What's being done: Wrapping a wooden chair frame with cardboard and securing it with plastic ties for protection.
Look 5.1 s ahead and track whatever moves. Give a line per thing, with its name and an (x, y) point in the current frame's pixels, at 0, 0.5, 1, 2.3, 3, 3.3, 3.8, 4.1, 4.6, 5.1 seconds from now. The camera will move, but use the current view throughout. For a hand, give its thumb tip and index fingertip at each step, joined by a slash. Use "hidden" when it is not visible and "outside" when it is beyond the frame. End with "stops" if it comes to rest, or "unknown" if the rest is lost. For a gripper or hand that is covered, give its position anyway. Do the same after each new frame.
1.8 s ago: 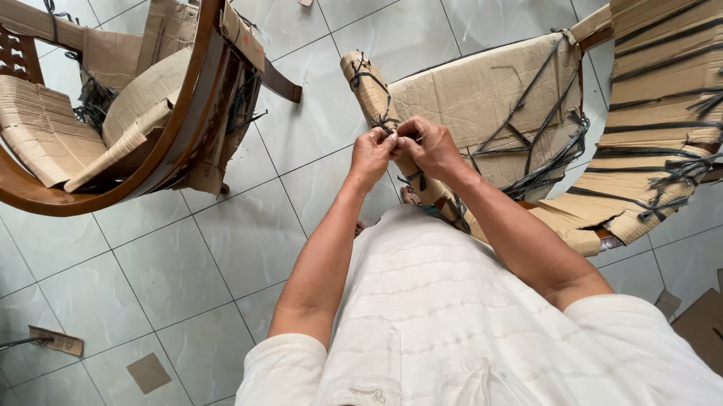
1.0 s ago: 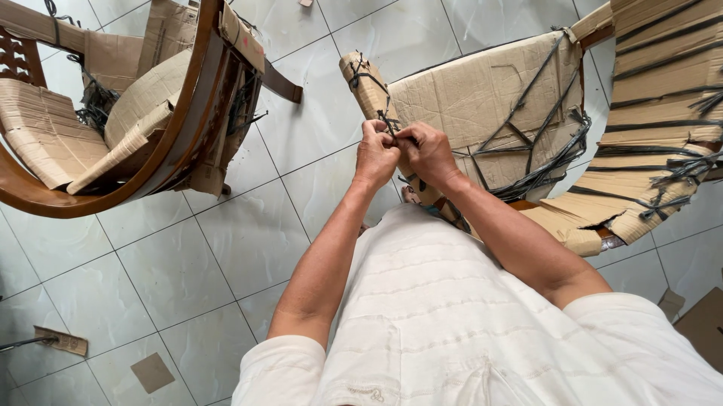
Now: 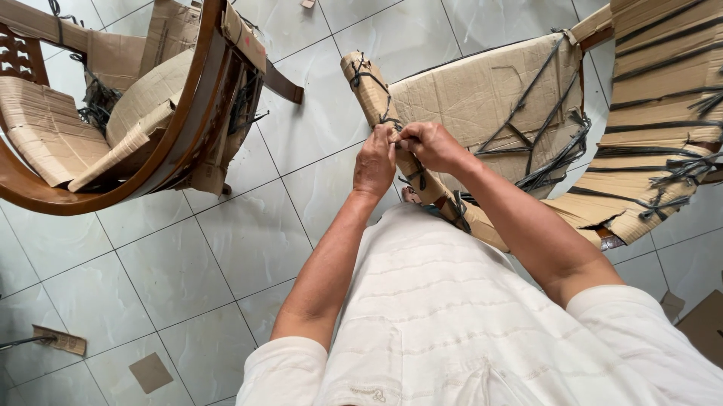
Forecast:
bundle of black plastic ties: (554, 169) (554, 169) (554, 169) (554, 169) (540, 159) (527, 173) (541, 119) (516, 152) (514, 143) (521, 137)
left hand: (393, 145)/(392, 133) (398, 151)/(395, 146) (393, 153)/(391, 151) (450, 133)/(446, 137) (449, 128)/(445, 131) (444, 128)/(442, 130) stops
right hand: (402, 145)/(401, 146) (402, 143)/(401, 147) (405, 141)/(404, 139) (484, 197)/(483, 191) (473, 192)/(475, 181) (460, 201)/(462, 200) (510, 120)/(515, 119) (488, 165)/(497, 156) (473, 143)/(479, 141) (463, 134)/(463, 132)

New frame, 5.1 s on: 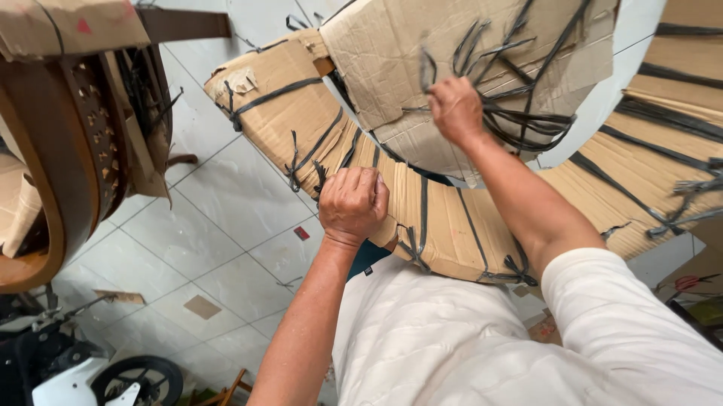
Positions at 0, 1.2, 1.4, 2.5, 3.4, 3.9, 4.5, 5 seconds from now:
bundle of black plastic ties: (503, 111) (486, 112) (434, 97) (420, 56) stops
black plastic tie: hidden hidden hidden (480, 157) (433, 174) (440, 172) (406, 174) (399, 184)
left hand: (375, 178)/(374, 181) (372, 180)/(371, 181) (373, 178)/(372, 181) (363, 274)/(365, 268) (378, 198)/(377, 199) (408, 184)/(402, 186) (389, 191)/(389, 184) (368, 227)/(370, 217)
right hand: (428, 99)/(429, 94) (409, 41)/(422, 43) (378, 17)/outside (498, 162)/(490, 156) (409, 157)/(405, 158) (411, 153)/(411, 155) (423, 175)/(430, 171) (448, 153)/(454, 148)

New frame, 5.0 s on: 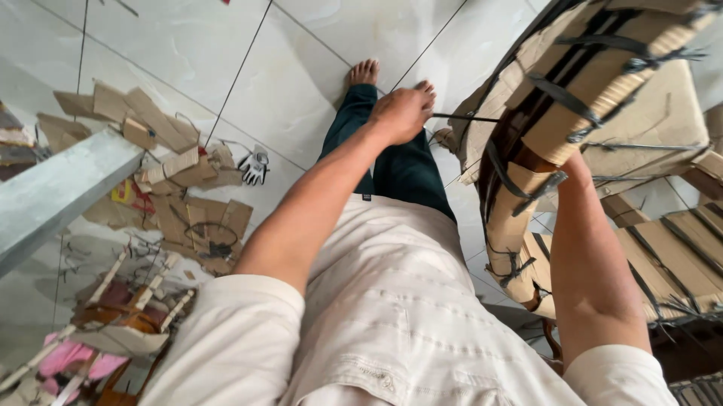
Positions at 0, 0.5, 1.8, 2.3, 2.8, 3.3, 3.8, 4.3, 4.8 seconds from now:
black plastic tie: (469, 117) (495, 135) (604, 161) (601, 171) (577, 150) (599, 144) (588, 151) (577, 132) (569, 128)
left hand: (430, 111)/(431, 105) (409, 144)/(404, 149) (640, 163)/(625, 165) (646, 182)/(636, 181) (563, 145)/(565, 152) (583, 148)/(589, 149) (585, 146)/(576, 149) (571, 122)/(548, 136) (588, 102)/(573, 101)
right hand: (503, 148)/(504, 150) (575, 182)/(561, 189) (603, 158)/(593, 162) (592, 152)/(579, 155) (599, 150)/(577, 161) (581, 153)/(580, 153) (603, 160)/(608, 150) (563, 166)/(607, 138) (560, 151)/(562, 154)

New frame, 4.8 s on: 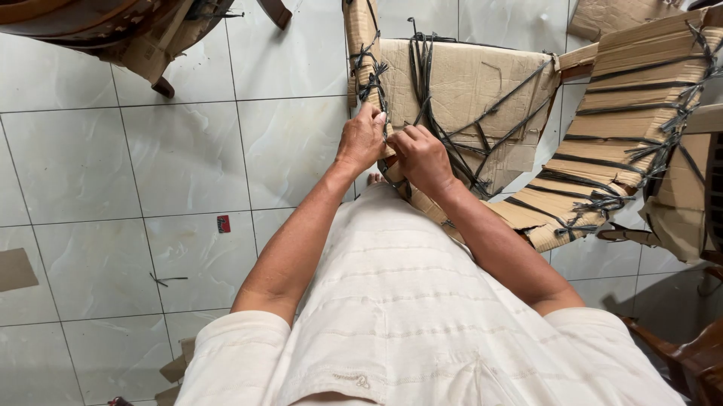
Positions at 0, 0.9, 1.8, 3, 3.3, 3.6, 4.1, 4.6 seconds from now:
left hand: (380, 113)/(380, 118) (372, 147)/(366, 153) (400, 137)/(401, 135) (389, 142)/(381, 114) (388, 144)/(384, 113) (382, 143)/(384, 113) (389, 146)/(387, 139) (387, 144)/(384, 148)
right hand: (391, 142)/(392, 142) (405, 134)/(409, 133) (402, 124)/(408, 132) (398, 132)/(400, 128) (396, 138)/(390, 132) (394, 142)/(392, 137) stops

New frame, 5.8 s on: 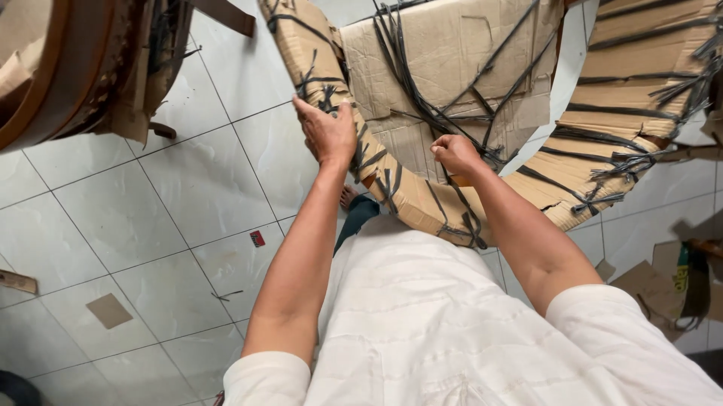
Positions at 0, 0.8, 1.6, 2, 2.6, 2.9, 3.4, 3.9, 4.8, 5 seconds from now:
black plastic tie: hidden (398, 47) (392, 15) (463, 21) (350, 242) (348, 264) (410, 235) (426, 258) (491, 143) (496, 133)
left hand: (344, 105)/(294, 96) (332, 107)/(295, 99) (336, 106)/(297, 101) (330, 110)/(291, 98) (328, 232)/(343, 228) (274, 272)/(284, 266) (299, 289)/(298, 287) (412, 253)/(409, 261) (383, 273)/(389, 277) (376, 282)/(384, 289)
right hand: (433, 149)/(431, 149) (396, 67)/(393, 56) (392, 17)/(390, 14) (460, 28)/(458, 25) (375, 255)/(374, 254) (417, 263)/(415, 261) (530, 174)/(531, 181) (440, 261)/(430, 260) (508, 132)/(509, 127) (519, 128)/(523, 132)

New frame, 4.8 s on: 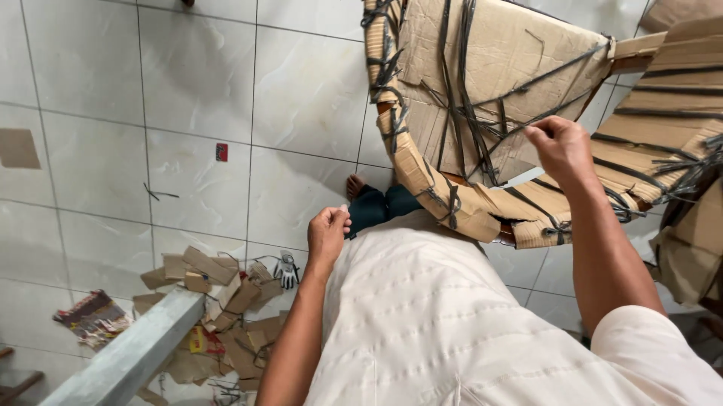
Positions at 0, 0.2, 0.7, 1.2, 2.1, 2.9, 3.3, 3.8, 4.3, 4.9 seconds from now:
black plastic tie: (503, 135) (510, 131) (500, 134) (428, 139) (413, 154) (379, 159) (426, 148) (429, 142) (433, 150) (423, 146)
left hand: (345, 210)/(348, 218) (330, 222)/(334, 233) (342, 264)/(339, 276) (390, 290)/(386, 296) (401, 159)/(412, 160) (344, 178)/(352, 176) (394, 159)/(396, 159) (428, 154)/(434, 152) (435, 154)/(430, 162) (421, 150)/(426, 146)
right hand: (523, 130)/(525, 128) (533, 134)/(533, 140) (515, 138)/(516, 140) (439, 141)/(437, 138) (418, 158)/(419, 161) (458, 132)/(464, 143) (463, 140)/(467, 145) (433, 152)/(436, 149) (440, 141)/(429, 132) (433, 136)/(434, 139)

